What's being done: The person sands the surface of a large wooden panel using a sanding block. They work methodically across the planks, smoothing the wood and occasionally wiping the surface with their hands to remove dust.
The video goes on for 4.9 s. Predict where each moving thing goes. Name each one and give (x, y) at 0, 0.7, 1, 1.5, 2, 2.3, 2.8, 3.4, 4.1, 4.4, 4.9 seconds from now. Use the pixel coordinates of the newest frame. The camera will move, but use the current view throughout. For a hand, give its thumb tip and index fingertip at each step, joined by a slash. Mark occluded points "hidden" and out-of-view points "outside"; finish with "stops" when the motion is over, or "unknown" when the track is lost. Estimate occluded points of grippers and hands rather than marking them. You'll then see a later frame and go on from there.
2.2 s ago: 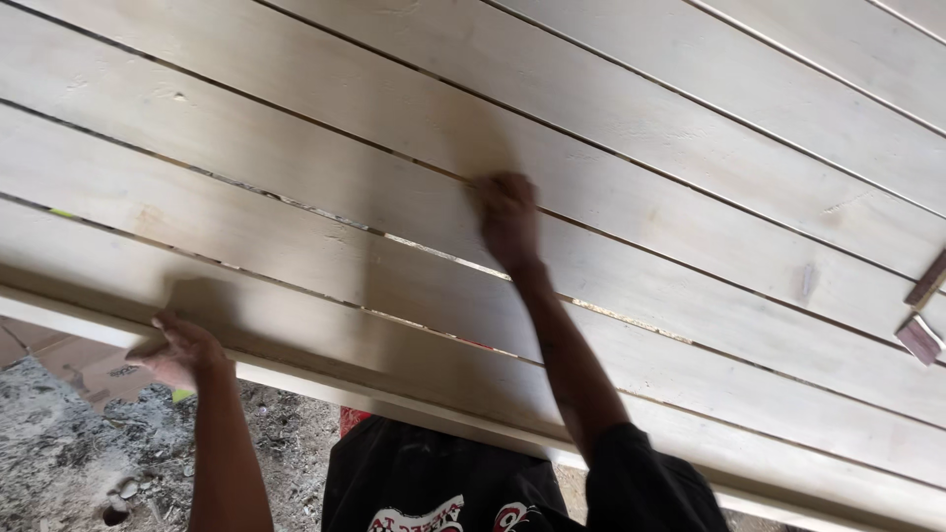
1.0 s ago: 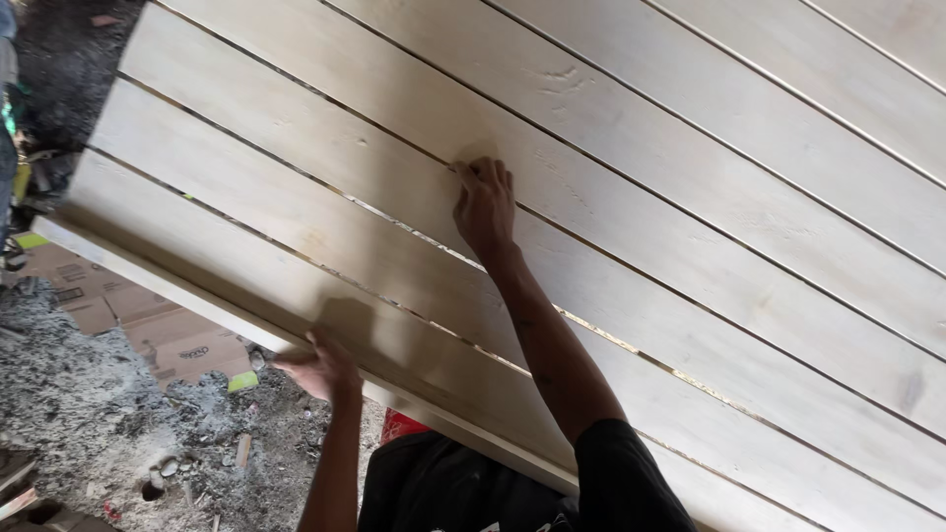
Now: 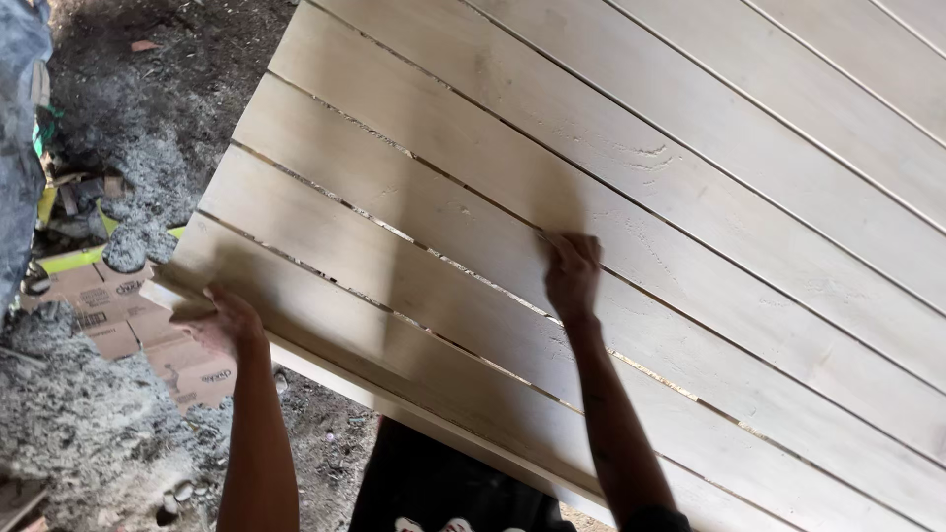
small folded piece of sandpaper: (550, 235) (471, 188) (377, 132) (244, 52) (268, 67) (243, 52) (275, 64) (307, 90) (377, 133) (449, 176) (631, 268)
left hand: (206, 271)/(173, 303) (170, 269)/(160, 279) (160, 261)/(151, 275) (181, 277)/(167, 284) (177, 283)/(163, 290) (174, 279)/(161, 288) (173, 285)/(159, 290) (170, 281)/(156, 288) (161, 269)/(147, 284) (136, 164)/(94, 141) (390, 125)/(380, 64)
right hand: (553, 243)/(546, 234) (478, 195)/(470, 186) (383, 140)/(373, 130) (257, 69)/(239, 58) (280, 83)/(265, 68) (253, 69)/(238, 58) (284, 80)/(268, 59) (319, 109)/(303, 88) (387, 148)/(376, 131) (449, 186)/(444, 172) (627, 267)/(625, 260)

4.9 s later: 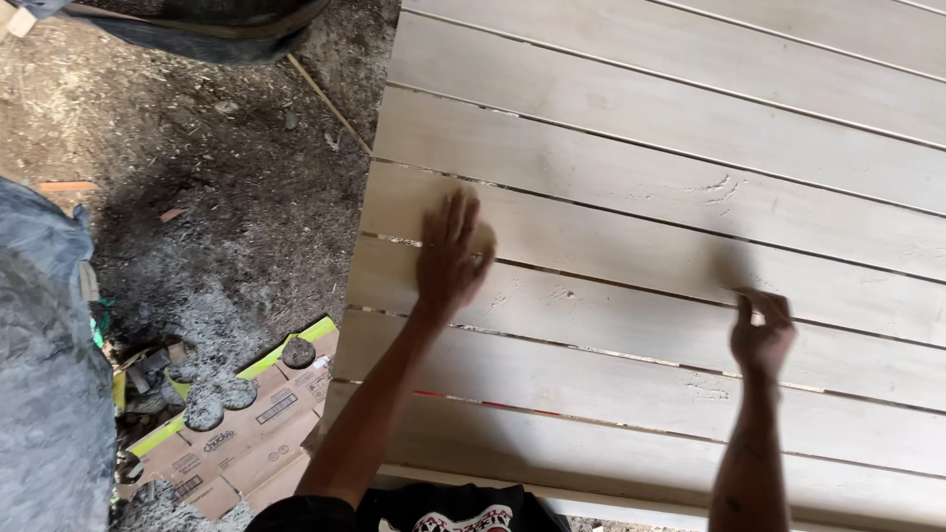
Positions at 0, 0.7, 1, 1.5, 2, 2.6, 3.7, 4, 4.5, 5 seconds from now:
small folded piece of sandpaper: (748, 294) (458, 172) (561, 196) (576, 200) (533, 188) (686, 221) (517, 186) (406, 158) (395, 158) (592, 198)
left hand: (493, 244)/(472, 196) (437, 187)/(412, 150) (433, 191)/(412, 155) (421, 186)/(405, 156) (419, 182)/(405, 156) (419, 183)/(404, 156) (416, 183)/(402, 163) (385, 177)/(362, 160) (377, 169)/(375, 174) (370, 166)/(373, 172)
right hand: (743, 294)/(738, 288) (459, 190)/(456, 177) (567, 198)/(553, 195) (583, 209)/(571, 199) (536, 197)/(527, 191) (679, 229)/(677, 221) (516, 193)/(512, 184) (419, 168)/(407, 156) (405, 165)/(394, 152) (588, 199)/(584, 198)

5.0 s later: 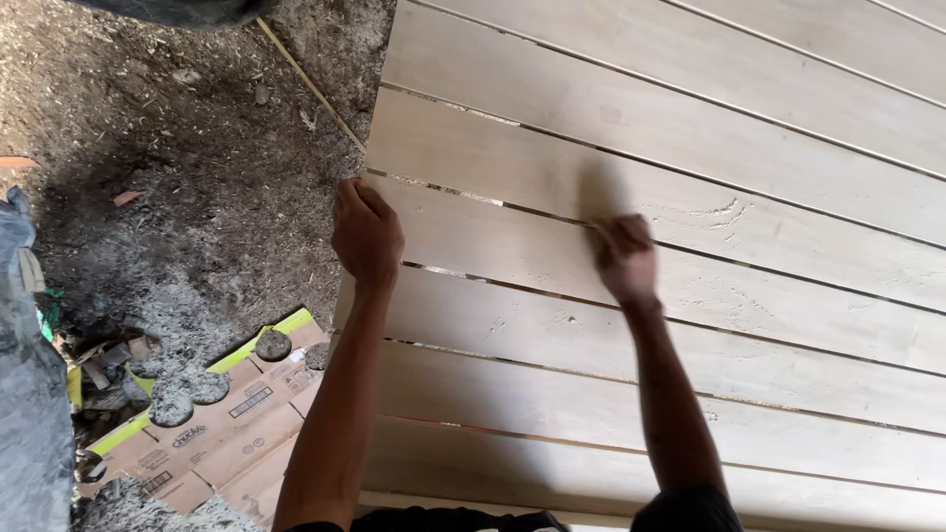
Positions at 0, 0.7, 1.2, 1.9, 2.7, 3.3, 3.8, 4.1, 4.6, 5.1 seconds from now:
small folded piece of sandpaper: (597, 223) (622, 230) (619, 229) (606, 229) (580, 221) (557, 212) (555, 218) (563, 214) (564, 210) (567, 217)
left hand: (361, 183)/(362, 187) (549, 216)/(547, 208) (544, 209)/(534, 217) (538, 215)/(535, 213) (405, 181)/(399, 154) stops
right hand: (593, 224)/(589, 223) (631, 244)/(619, 229) (633, 237)/(620, 224) (605, 232)/(603, 223) (580, 229)/(577, 222) (557, 216)/(553, 214) (555, 221)/(549, 219) (563, 221)/(558, 217) (569, 209)/(563, 209) (569, 222)/(566, 219)

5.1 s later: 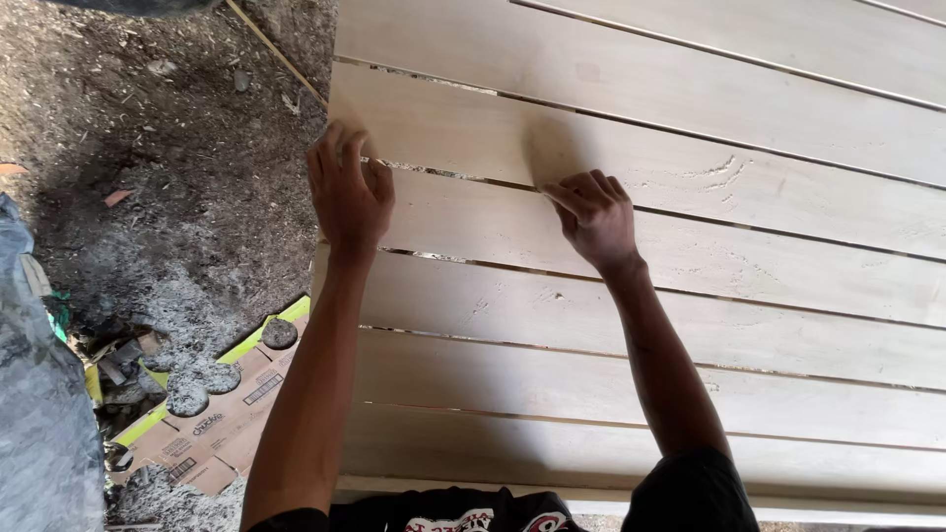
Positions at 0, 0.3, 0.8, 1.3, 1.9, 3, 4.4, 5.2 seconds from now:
small folded piece of sandpaper: (548, 189) (552, 189) (568, 192) (539, 192) (502, 181) (544, 185) (637, 206) (528, 250)
left hand: (372, 163)/(361, 137) (369, 160)/(358, 134) (360, 141)/(326, 153) (366, 140)/(330, 155) (368, 142)/(330, 150) (362, 137)/(323, 146) (354, 139)/(311, 126) (437, 232)/(468, 187)
right hand: (550, 195)/(546, 192) (551, 188)/(547, 189) (565, 190)/(561, 189) (538, 189)/(531, 184) (500, 184)/(496, 181) (540, 190)/(541, 187) (638, 224)/(629, 220) (526, 261)/(537, 254)

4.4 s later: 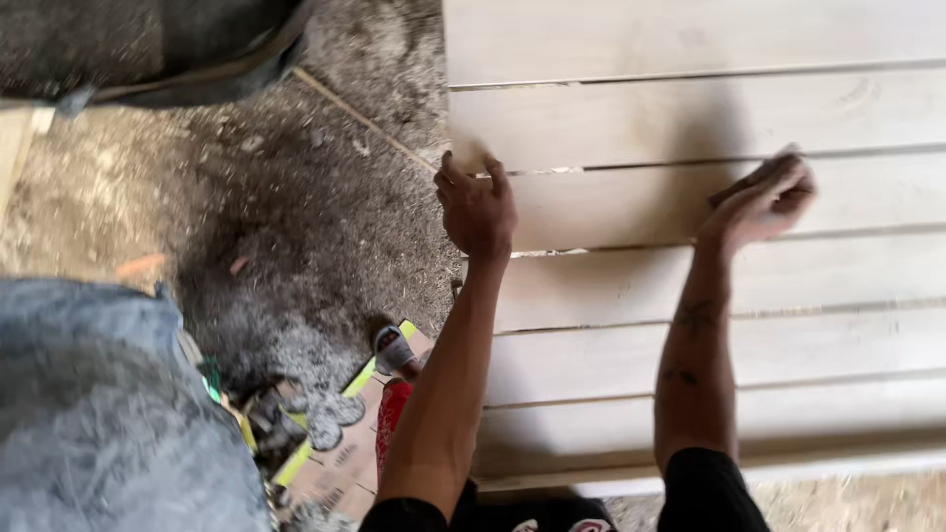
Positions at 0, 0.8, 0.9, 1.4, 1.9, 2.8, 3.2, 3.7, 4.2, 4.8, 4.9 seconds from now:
small folded piece of sandpaper: (786, 154) (676, 224) (674, 228) (634, 205) (636, 169) (683, 160) (673, 160) (698, 159) (696, 157) (663, 160) (689, 157)
left hand: (489, 157)/(444, 156) (582, 227)/(602, 177) (582, 226)/(608, 173) (573, 192)/(626, 168) (600, 113)/(692, 65) (607, 113)/(690, 73) (613, 113)/(692, 71) (604, 116)/(678, 78) stops
right hand: (794, 172)/(777, 171) (676, 235)/(685, 226) (679, 239)/(688, 230) (644, 206)/(663, 213) (633, 178)/(623, 189) (677, 155)/(693, 158) (663, 155)/(685, 160) (684, 155)/(703, 158) (675, 155)/(692, 158) (655, 157)/(671, 158) (676, 157)/(692, 158)

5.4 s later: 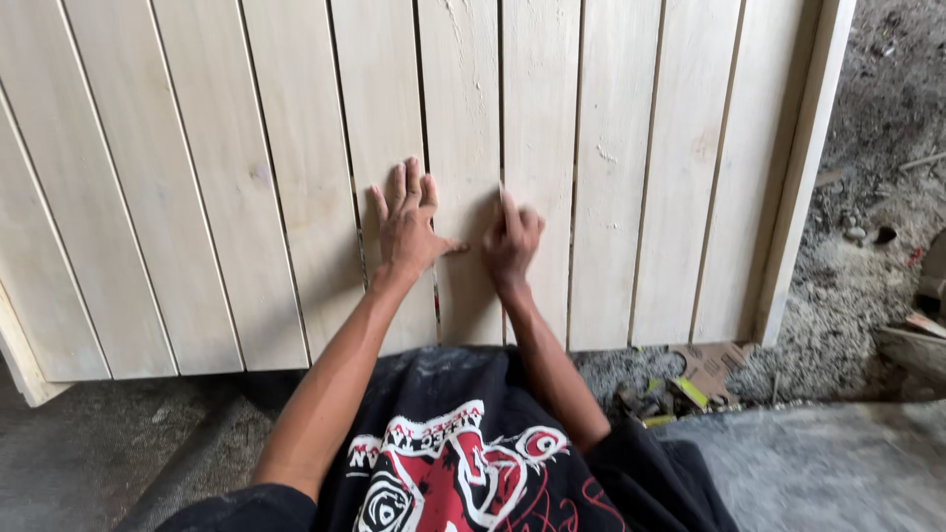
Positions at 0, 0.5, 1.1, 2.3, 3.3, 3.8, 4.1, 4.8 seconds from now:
small folded piece of sandpaper: (503, 195) (501, 256) (573, 262) (412, 136) outside (415, 35) (419, 252) (428, 279)
left hand: (464, 248)/(426, 175) (466, 198)/(441, 184) (435, 150)/(418, 104) (361, 120)/(319, 75) (350, 76)/(309, 35) (349, 87)/(309, 45) (355, 125)/(315, 80) (336, 265)/(301, 233)
right hand: (505, 225)/(505, 204) (499, 265)/(502, 250) (576, 272)/(578, 264) (412, 131)/(415, 128) outside (414, 32)/(417, 41) (419, 252)/(421, 245) (428, 278)/(437, 271)

